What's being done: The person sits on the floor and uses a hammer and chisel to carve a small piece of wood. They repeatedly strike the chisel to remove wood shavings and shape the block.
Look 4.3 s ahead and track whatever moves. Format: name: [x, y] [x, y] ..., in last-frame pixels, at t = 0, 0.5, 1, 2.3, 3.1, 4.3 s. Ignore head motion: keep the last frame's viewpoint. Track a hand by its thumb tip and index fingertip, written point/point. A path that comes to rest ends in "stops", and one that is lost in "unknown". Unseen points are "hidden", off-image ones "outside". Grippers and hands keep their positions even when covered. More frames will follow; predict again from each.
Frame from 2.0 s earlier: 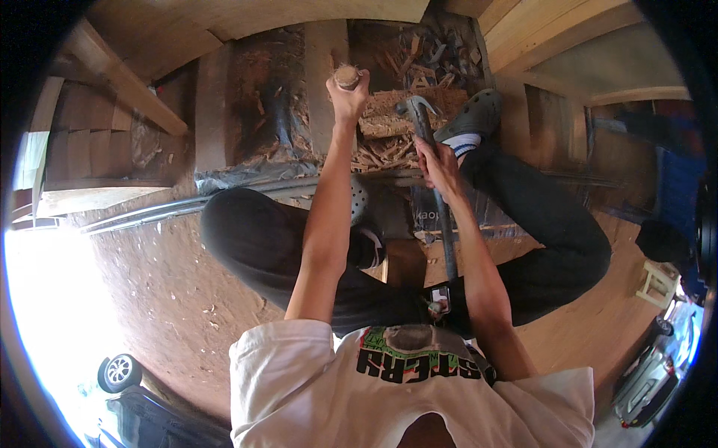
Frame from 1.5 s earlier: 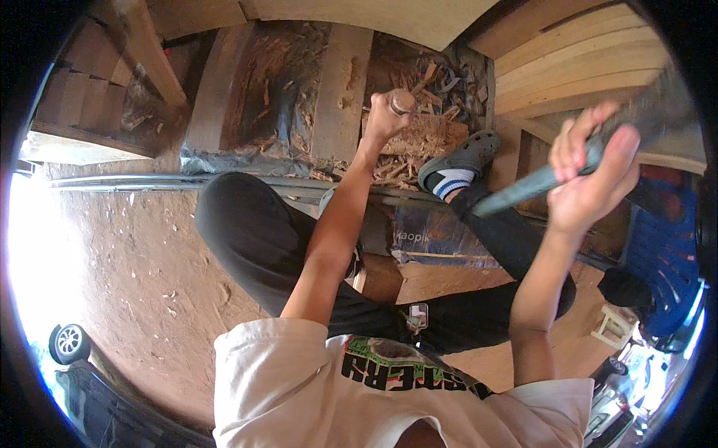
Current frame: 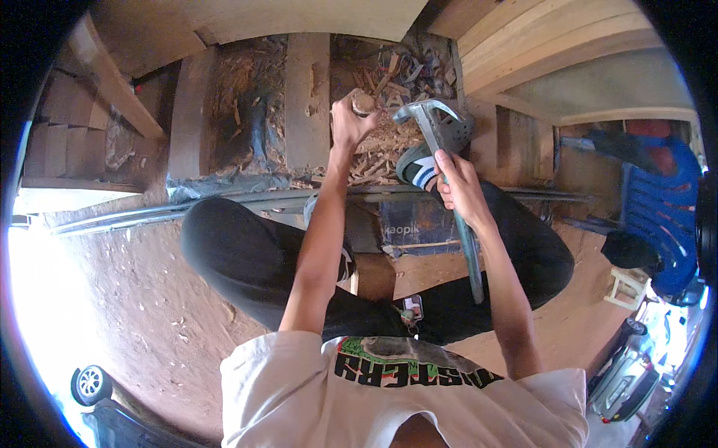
claw hammer: [441, 162] [396, 166] [401, 164] [396, 162] [423, 95] [455, 95]
wooden-handled chisel: [362, 105] [317, 98] [332, 62] [323, 84] [350, 96] [353, 100]
left hand: [373, 104]/[367, 107] [323, 67]/[325, 72] [349, 57]/[345, 66] [342, 82]/[332, 81] [365, 99]/[360, 103] [369, 106]/[361, 110]
right hand: [442, 152]/[440, 176] [386, 158]/[396, 167] [390, 153]/[397, 168] [386, 154]/[396, 164] [401, 93]/[411, 112] [451, 101]/[455, 121]

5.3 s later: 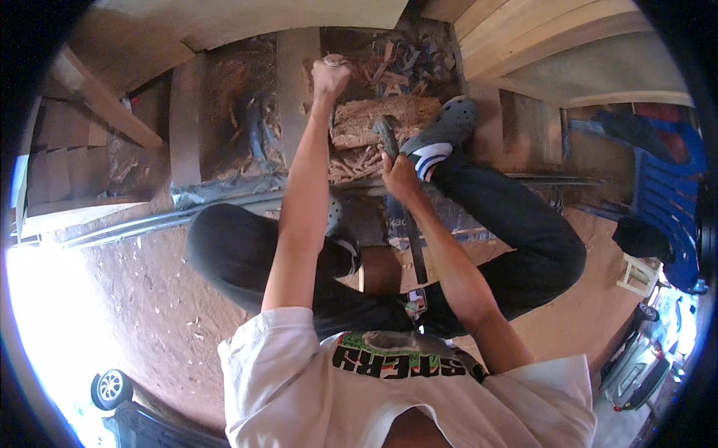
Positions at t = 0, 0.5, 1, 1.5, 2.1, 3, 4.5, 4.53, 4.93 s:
claw hammer: [394, 157] [395, 160] [400, 159] [397, 166] [459, 109] [429, 129] [411, 158] [407, 155] [401, 159]
wooden-handled chisel: [333, 65] [316, 77] [318, 83] [322, 89] [345, 90] [369, 99] [366, 97] [366, 97] [348, 64]
left hand: [347, 65]/[342, 69] [328, 54]/[327, 63] [339, 76]/[326, 77] [341, 82]/[321, 80] [363, 86]/[357, 98] [381, 103]/[375, 100] [380, 94]/[371, 93] [377, 94]/[369, 93] [361, 58]/[354, 64]
right hand: [383, 155]/[396, 164] [384, 157]/[395, 165] [388, 153]/[400, 164] [387, 163]/[399, 171] [463, 117]/[445, 140] [420, 121]/[425, 142] [403, 154]/[413, 163] [400, 154]/[410, 163] [392, 155]/[405, 160]

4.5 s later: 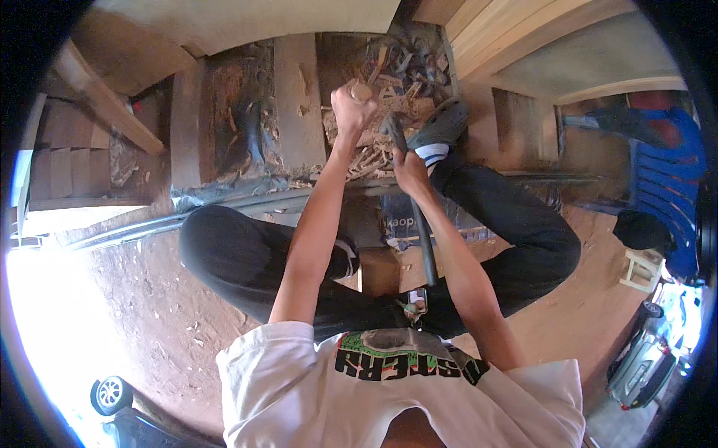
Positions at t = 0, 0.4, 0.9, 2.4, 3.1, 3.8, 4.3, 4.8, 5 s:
claw hammer: [403, 151] [397, 156] [394, 153] [441, 122] [511, 90] [582, 153] [484, 134] [438, 149] [423, 149]
wooden-handled chisel: [360, 94] [343, 65] [309, 86] [343, 95] [357, 100] [361, 99] [362, 97] stops
left hand: [371, 91]/[363, 90] [356, 58]/[350, 65] [309, 52]/[307, 59] [361, 91]/[354, 98] [369, 103]/[362, 103] [371, 100]/[363, 99] [371, 103]/[366, 96] [376, 98]/[368, 93] [377, 88]/[367, 89]
right hand: [396, 150]/[406, 159] [388, 152]/[401, 157] [385, 154]/[397, 159] [425, 121]/[429, 134] [498, 107]/[486, 122] [552, 135]/[527, 133] [473, 145]/[469, 143] [427, 147]/[427, 158] [410, 143]/[416, 152]

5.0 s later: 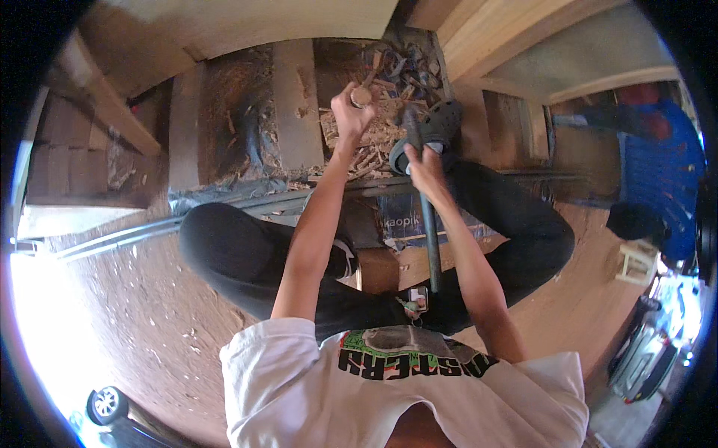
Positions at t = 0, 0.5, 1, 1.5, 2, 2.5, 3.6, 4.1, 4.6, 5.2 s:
claw hammer: [418, 151] [386, 159] [386, 156] [385, 155] [383, 155] [411, 141] [506, 127] [539, 115] [417, 144] [394, 154]
wooden-handled chisel: [360, 97] [348, 70] [336, 84] [318, 90] [317, 87] [357, 97] [367, 101] [365, 103] [365, 103] [353, 72]
left hand: [374, 93]/[364, 94] [360, 69]/[356, 72] [350, 64]/[338, 72] [322, 63]/[320, 73] [330, 81]/[325, 83] [370, 96]/[365, 99] [376, 105]/[372, 102] [375, 104]/[369, 105] [379, 102]/[368, 99] [366, 70]/[359, 75]
right hand: [406, 145]/[412, 155] [378, 159]/[391, 160] [378, 158]/[390, 159] [377, 157]/[389, 159] [376, 157]/[390, 155] [401, 133]/[401, 140] [483, 122]/[468, 122] [515, 114]/[498, 128] [406, 142]/[416, 150] [384, 149]/[397, 154]

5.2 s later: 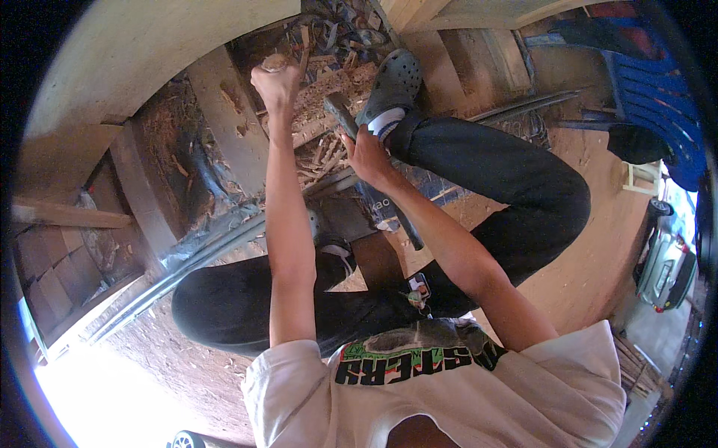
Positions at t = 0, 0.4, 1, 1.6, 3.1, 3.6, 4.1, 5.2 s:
claw hammer: [356, 137] [353, 137] [357, 133] [360, 130] [472, 57] [380, 100] [361, 110] [572, 109]
wooden-handled chisel: [276, 67] [274, 89] [225, 92] [255, 98] [289, 87] [307, 84] stops
left hand: [290, 59]/[285, 67] [278, 53]/[270, 61] [231, 65]/[233, 75] [270, 75]/[271, 93] [308, 77]/[303, 88] [324, 88]/[309, 79] [323, 88]/[320, 83] [322, 91]/[318, 82]
right hand: [342, 136]/[359, 135] [343, 142]/[357, 142] [345, 133]/[359, 134] [347, 126]/[359, 133] [464, 74]/[444, 102] [355, 102]/[372, 109] [375, 106]/[380, 104] [574, 85]/[523, 74]

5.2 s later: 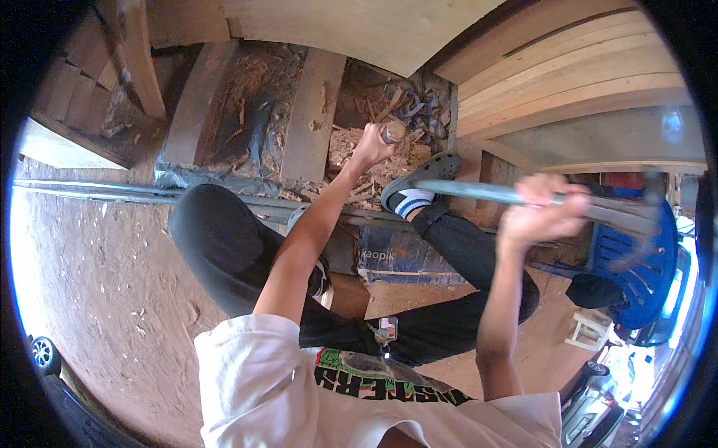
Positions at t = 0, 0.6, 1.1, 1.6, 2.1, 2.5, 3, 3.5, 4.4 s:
claw hammer: [561, 202] [566, 186] [434, 191] [396, 187] [393, 188] [388, 187] [389, 185] [387, 185] [476, 177]
wooden-handled chisel: [392, 133] [390, 131] [387, 127] [385, 116] [392, 101] [365, 116] [362, 102] [362, 112] [389, 122]
left hand: [396, 141]/[396, 134] [397, 140]/[393, 137] [402, 138]/[398, 132] [402, 124]/[395, 126] [405, 103]/[398, 104] [389, 89]/[385, 94] [381, 96]/[371, 101] [387, 105]/[365, 101] [401, 127]/[395, 130]
right hand: [566, 189]/[544, 181] [546, 174]/[526, 177] [426, 183]/[425, 188] [389, 184]/[397, 191] [384, 186]/[394, 193] [381, 186]/[390, 193] [381, 183]/[390, 190] [380, 182]/[390, 188] [476, 168]/[464, 184]

